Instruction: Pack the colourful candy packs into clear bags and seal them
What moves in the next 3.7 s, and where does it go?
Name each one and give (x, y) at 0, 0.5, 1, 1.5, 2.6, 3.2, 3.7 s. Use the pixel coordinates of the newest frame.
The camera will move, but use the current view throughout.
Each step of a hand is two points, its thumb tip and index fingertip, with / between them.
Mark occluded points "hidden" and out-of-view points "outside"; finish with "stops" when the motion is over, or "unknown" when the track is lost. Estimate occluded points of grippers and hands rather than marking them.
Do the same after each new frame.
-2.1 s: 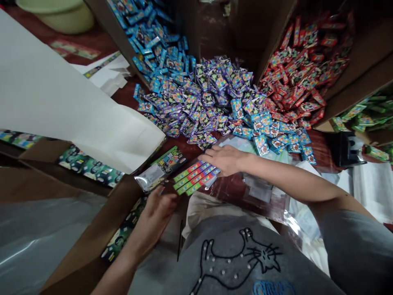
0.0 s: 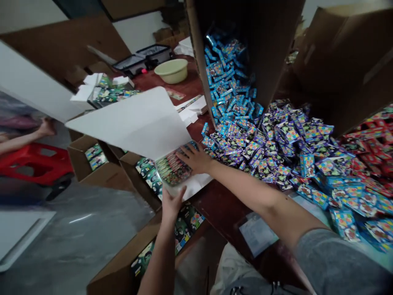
stack of bagged candy packs: (174, 168) (177, 178) (190, 176) stops
clear bag with green and black card: hidden hidden hidden (305, 239) (285, 238) (285, 254) (285, 254)
small blue candy pack: hidden hidden hidden hidden hidden (315, 188) outside
right hand: (190, 174)/(177, 154) (195, 169)/(181, 164) (239, 186)/(226, 172) (328, 256)/(324, 226) (302, 238)/(298, 234) (320, 199)/(313, 191) outside

